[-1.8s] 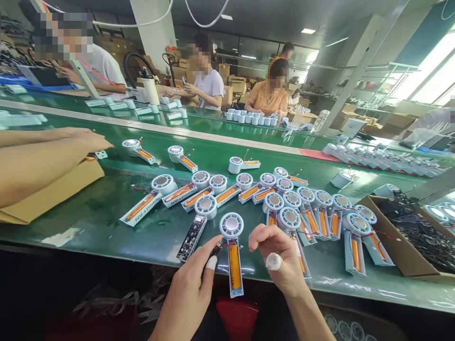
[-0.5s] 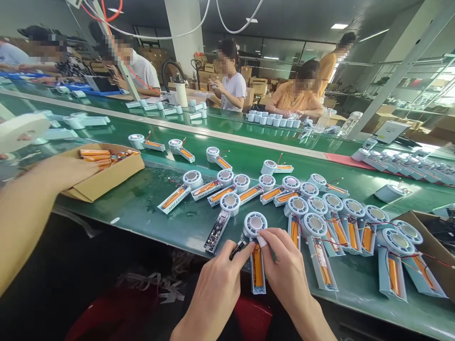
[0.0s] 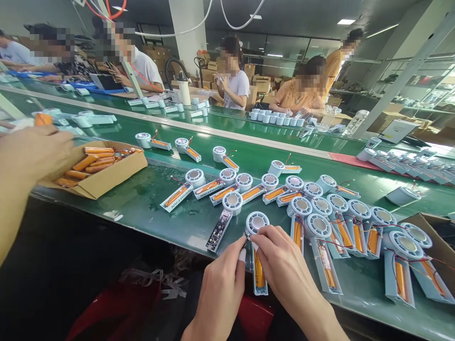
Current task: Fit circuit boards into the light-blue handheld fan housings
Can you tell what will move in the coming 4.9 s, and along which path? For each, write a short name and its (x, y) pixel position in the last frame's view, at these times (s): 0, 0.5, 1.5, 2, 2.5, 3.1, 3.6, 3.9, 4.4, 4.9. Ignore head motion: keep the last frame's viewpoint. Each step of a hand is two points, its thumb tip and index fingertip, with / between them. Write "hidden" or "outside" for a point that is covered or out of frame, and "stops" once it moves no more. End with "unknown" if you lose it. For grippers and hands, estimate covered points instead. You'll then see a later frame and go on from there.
light-blue handheld fan housing: (259, 248) (258, 248) (260, 248) (260, 248) (256, 241) (254, 246) (252, 244) (250, 239) (253, 243) (259, 249)
black circuit board: (246, 243) hidden hidden (231, 252) (267, 267) (285, 263) (277, 249) (279, 246) (276, 270) (275, 286)
left hand: (237, 256)/(248, 239) (236, 255)/(254, 238) (241, 248)/(257, 243) (242, 247)/(253, 238) unknown
right hand: (261, 243)/(249, 249) (258, 242)/(247, 246) (256, 244)/(248, 247) (253, 237)/(245, 240) (263, 238)/(256, 238) (267, 245)/(268, 237) (266, 241)/(266, 230) (272, 246)/(273, 229) (272, 273)/(274, 277) (269, 255)/(269, 289)

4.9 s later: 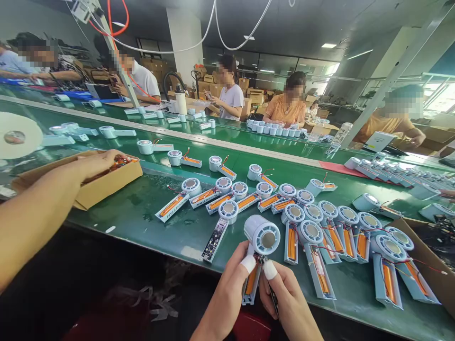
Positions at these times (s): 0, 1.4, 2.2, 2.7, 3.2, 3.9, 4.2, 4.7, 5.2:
light-blue handheld fan housing: (255, 257) (258, 256) (257, 255) (254, 244) (258, 243) (259, 239) stops
black circuit board: (271, 293) (274, 273) (269, 267) (267, 280) (260, 261) (261, 253) stops
left hand: (253, 254)/(262, 245) (256, 252)/(262, 254) (255, 244)/(262, 245) (254, 248)/(250, 235) (254, 243)/(258, 243) (219, 256)/(223, 238) (219, 257)/(226, 243) (217, 257)/(226, 237) (222, 254)/(228, 238)
right hand: (264, 262)/(265, 297) (278, 289)/(277, 263) (277, 288)/(276, 260) (267, 279)/(261, 244) (260, 282)/(264, 243) (267, 269)/(260, 241) (266, 272)/(259, 250) (266, 270)/(259, 240) (268, 270)/(258, 240)

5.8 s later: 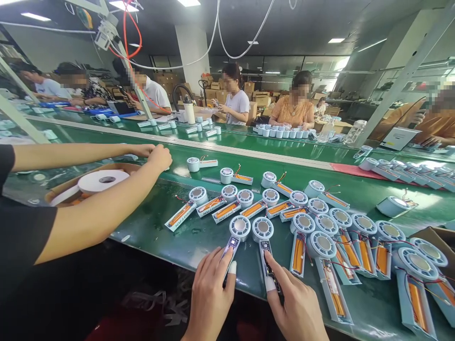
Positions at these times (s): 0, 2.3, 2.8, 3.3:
light-blue handheld fan housing: (266, 252) (316, 166) (317, 174) (317, 174)
light-blue fan housing with circuit board: (233, 245) (303, 165) (304, 174) (304, 174)
light-blue handheld fan housing: (277, 186) (277, 186) (277, 186) (274, 169)
left hand: (228, 265)/(234, 249) (234, 239)/(236, 236) (233, 241)/(235, 238) (230, 242)/(235, 240)
right hand: (275, 284)/(265, 252) (300, 174)/(302, 170) (300, 187)/(299, 183) (273, 182)/(274, 178)

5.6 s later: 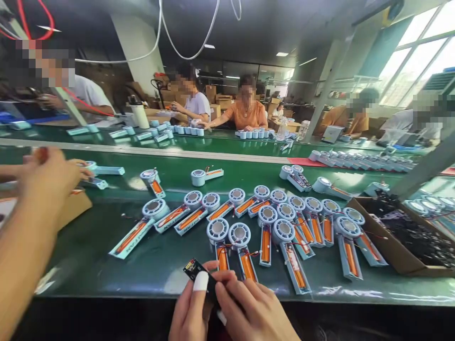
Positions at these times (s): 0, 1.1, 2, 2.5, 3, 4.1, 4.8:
light-blue handheld fan housing: (221, 251) (214, 271) (215, 271) (215, 272) (210, 273) (213, 275) (216, 270)
black circuit board: (201, 279) (193, 277) (188, 279) (182, 279) (183, 284) (203, 273) (204, 273)
left hand: (203, 274)/(214, 266) (198, 277)/(207, 269) (205, 267)/(210, 277) (199, 266)/(203, 269) (202, 270)/(206, 270) (195, 289)/(208, 283) (201, 280)/(212, 286)
right hand: (228, 309)/(215, 295) (218, 272)/(206, 269) (211, 274)/(202, 271) (220, 262)/(213, 261) (213, 270)/(198, 275) (216, 271)/(213, 288) (218, 266)/(206, 262)

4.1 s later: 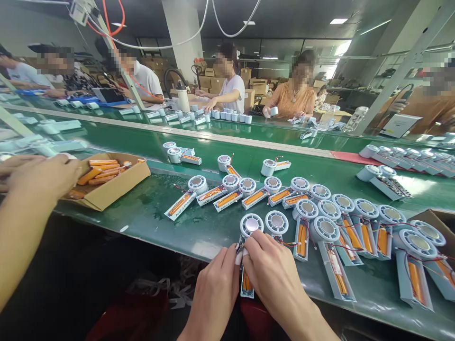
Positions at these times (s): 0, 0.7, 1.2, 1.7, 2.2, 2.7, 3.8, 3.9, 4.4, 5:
black circuit board: (239, 246) (241, 247) (231, 252) (231, 251) (233, 247) (234, 243) (228, 245) (227, 245) hidden hidden
left hand: (232, 259)/(242, 257) (238, 253)/(247, 260) (231, 257)/(235, 241) (231, 258)/(237, 241) unknown
right hand: (252, 248)/(248, 262) (256, 244)/(244, 238) (264, 236)/(260, 233) (256, 232)/(251, 224) (259, 248)/(242, 240) (249, 248)/(238, 249) (248, 239)/(238, 235) (254, 243)/(246, 228) (262, 243)/(249, 239) (245, 240)/(238, 239)

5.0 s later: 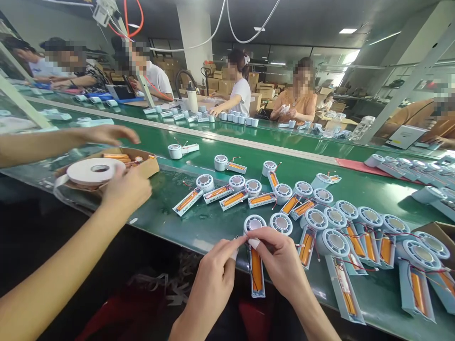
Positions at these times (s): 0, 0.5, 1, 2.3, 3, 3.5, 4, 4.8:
light-blue handheld fan housing: (256, 252) (253, 251) (254, 250) (253, 259) (237, 250) (239, 252) (241, 252) (244, 250)
black circuit board: hidden (230, 254) (239, 240) (277, 281) (265, 256) (253, 271) (265, 290) (258, 264)
left hand: (232, 253)/(247, 237) (233, 253)/(241, 241) (234, 256)/(246, 242) (264, 261)/(264, 256) (235, 245)/(241, 241) (242, 248)/(245, 252) unknown
right hand: (252, 238)/(245, 237) (252, 241)/(244, 244) (255, 242)/(248, 251) (259, 252)/(261, 256) (255, 256)/(256, 240) (263, 272)/(263, 283) (250, 265)/(260, 303) (258, 280)/(253, 252)

